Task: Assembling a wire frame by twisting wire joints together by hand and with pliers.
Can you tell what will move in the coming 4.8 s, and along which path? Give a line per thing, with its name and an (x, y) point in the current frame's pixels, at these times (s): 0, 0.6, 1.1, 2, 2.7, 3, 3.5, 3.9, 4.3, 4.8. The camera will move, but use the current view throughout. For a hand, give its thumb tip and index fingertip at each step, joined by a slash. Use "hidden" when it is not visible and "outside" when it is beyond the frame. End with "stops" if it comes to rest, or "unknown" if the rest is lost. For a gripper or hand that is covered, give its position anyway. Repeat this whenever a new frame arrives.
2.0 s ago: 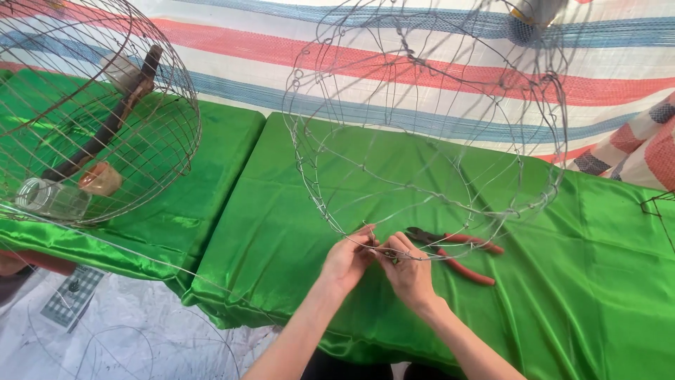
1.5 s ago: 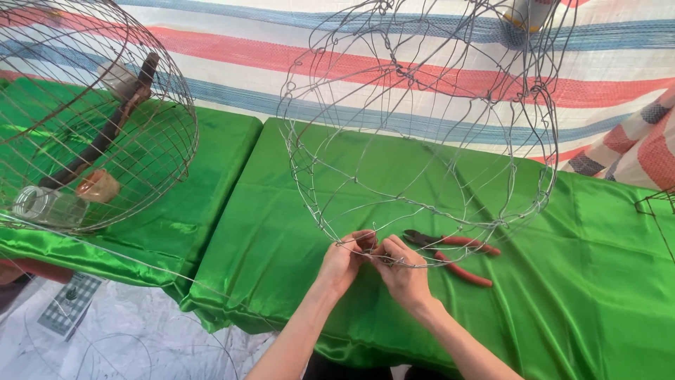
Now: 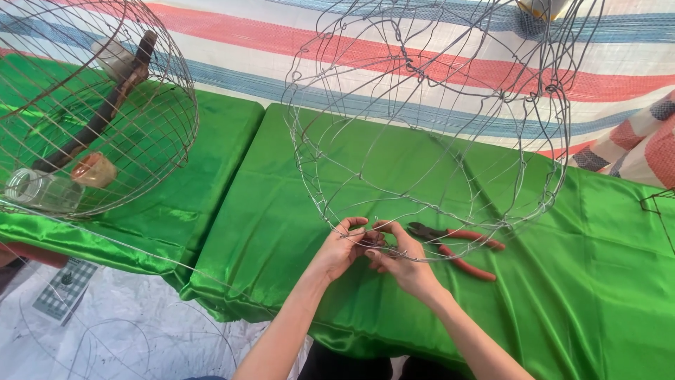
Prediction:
silver wire cage frame: (432, 111) (432, 109) (431, 114) (419, 120) (431, 126) (424, 122) (412, 96) (407, 88) (426, 88) (431, 85)
left hand: (364, 230)/(365, 220) (364, 230)/(364, 219) (361, 229)/(364, 224) (358, 258)/(342, 237) (298, 161)/(316, 157) (300, 164)/(313, 151) (267, 118)/(281, 108) (270, 108)/(288, 97) (290, 100)/(304, 93) (310, 91)/(320, 87)
right hand: (366, 254)/(373, 230) (371, 247)/(375, 249) (379, 261)/(382, 238) (423, 320)/(405, 283) (571, 144)/(546, 140) (564, 131)/(546, 143) (565, 72)/(537, 82) (554, 54)/(531, 65) (565, 66)/(543, 82) (561, 74)/(544, 85)

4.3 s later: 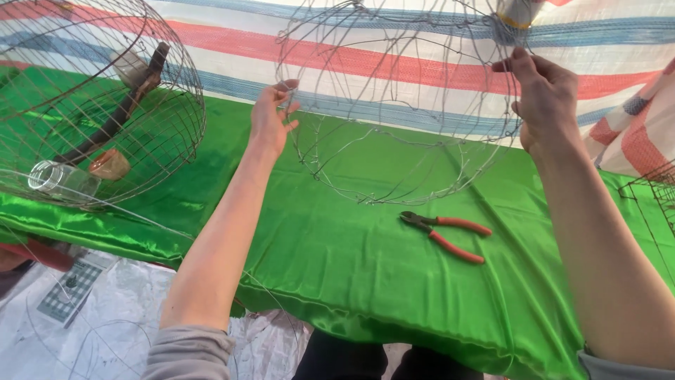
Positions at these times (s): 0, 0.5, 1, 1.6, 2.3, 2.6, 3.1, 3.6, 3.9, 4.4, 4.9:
silver wire cage frame: (404, 76) (410, 75) (409, 84) (411, 86) (405, 90) (405, 88) (406, 76) (407, 70) (407, 72) stops
left hand: (286, 91)/(298, 85) (304, 83)/(313, 81) (301, 92)/(310, 96) (276, 151)/(281, 152) (366, 210)/(365, 198) (367, 207)/(369, 201) (372, 208)/(368, 201) (373, 187)/(373, 179) (375, 187)/(376, 179) (379, 192)/(381, 188) (376, 187)/(382, 182)
right hand: (516, 50)/(501, 65) (518, 61)/(505, 71) (516, 77)/(508, 74) (546, 133)/(540, 133) (410, 216)/(411, 210) (405, 213)/(418, 197) (412, 196)/(415, 190) (414, 184)/(416, 178) (417, 185)/(416, 179) (414, 187)/(414, 178) (408, 186)/(408, 178)

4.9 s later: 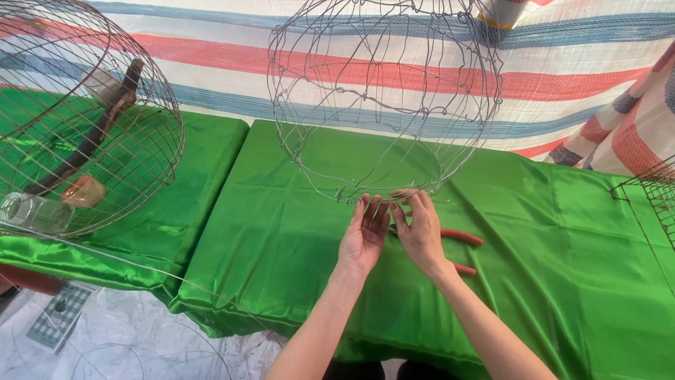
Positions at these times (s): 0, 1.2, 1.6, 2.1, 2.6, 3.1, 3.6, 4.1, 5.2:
left hand: (361, 203)/(367, 196) (350, 211)/(353, 203) (348, 211)/(348, 203) (332, 203)/(337, 198) (332, 196)/(336, 193) (343, 199)/(343, 189) (346, 195)/(348, 189) stops
right hand: (392, 203)/(392, 194) (399, 202)/(394, 199) (397, 203)/(393, 201) (396, 204)/(394, 202) (399, 197)/(395, 196) (401, 188)/(397, 187) (399, 188)/(396, 188) (398, 192)/(395, 191) (390, 212)/(395, 201)

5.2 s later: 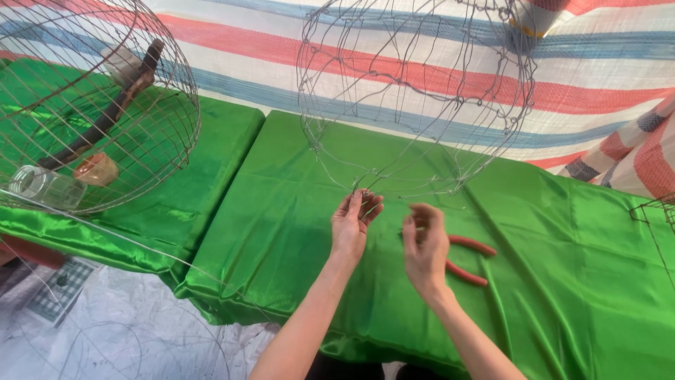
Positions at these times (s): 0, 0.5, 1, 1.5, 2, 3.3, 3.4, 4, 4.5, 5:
left hand: (359, 194)/(365, 191) (361, 194)/(367, 190) (362, 198)/(368, 192) (364, 199)/(370, 194) (363, 196)/(372, 194) (369, 197)/(380, 197) (372, 198)/(382, 197) (367, 200)/(377, 196) (363, 198)/(372, 194) (377, 205)/(373, 189)
right hand: (407, 218)/(413, 206) (391, 190)/(382, 190) (394, 193)/(385, 195) (394, 194)/(383, 196) (424, 243)/(419, 225) (394, 194)/(386, 176) (393, 196)/(383, 181) (393, 198)/(386, 189) (448, 186)/(449, 172) (452, 177)/(443, 175)

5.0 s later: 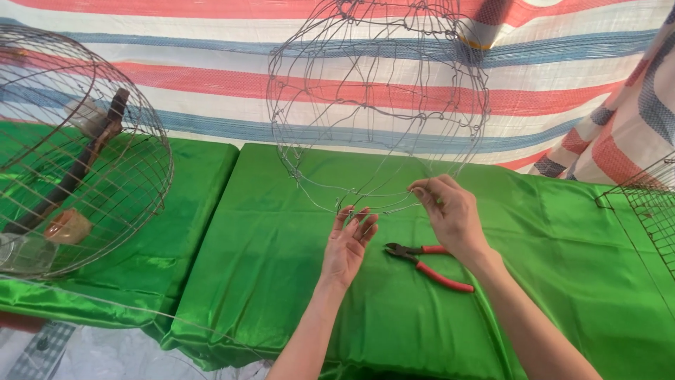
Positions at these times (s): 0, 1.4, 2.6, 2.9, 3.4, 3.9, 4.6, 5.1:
left hand: (356, 224)/(350, 209) (378, 213)/(382, 204) (366, 220)/(376, 212) (367, 220)/(379, 213) (369, 223)/(380, 218) (372, 225)/(380, 219) (366, 218)/(375, 210) (370, 221)/(377, 209)
right hand: (420, 190)/(412, 190) (408, 189)/(398, 188) (402, 206)/(393, 203) (401, 207)/(394, 204) (393, 205)/(386, 202) (389, 208)/(385, 204) (436, 233)/(431, 215) (425, 202)/(419, 196)

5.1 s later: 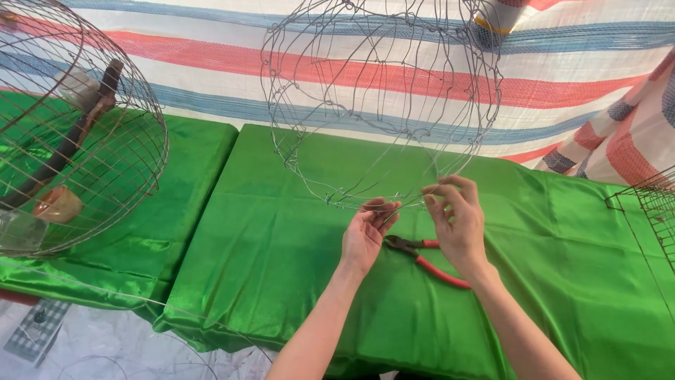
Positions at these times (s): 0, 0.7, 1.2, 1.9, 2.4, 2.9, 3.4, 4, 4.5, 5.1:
red-handled cutting pliers: (423, 254) (423, 254) (423, 254) (423, 254) (423, 254) (423, 254) (423, 254) (422, 256) (425, 255) (392, 272)
left hand: (371, 212)/(379, 201) (380, 212)/(389, 205) (342, 213)/(345, 203) (348, 207)/(354, 201) (349, 210)/(354, 203) (342, 209)/(346, 199) (343, 206)/(346, 197) (346, 208)/(348, 202) (350, 211)/(352, 204) (353, 213)/(354, 207)
right hand: (430, 196)/(425, 189) (431, 187)/(423, 186) (434, 185)/(427, 185) (431, 185)/(424, 184) (430, 187)/(424, 188) (431, 193)/(431, 173) (405, 216)/(401, 204) (428, 283)/(435, 240) (429, 259)/(441, 254) (395, 283)/(383, 280)

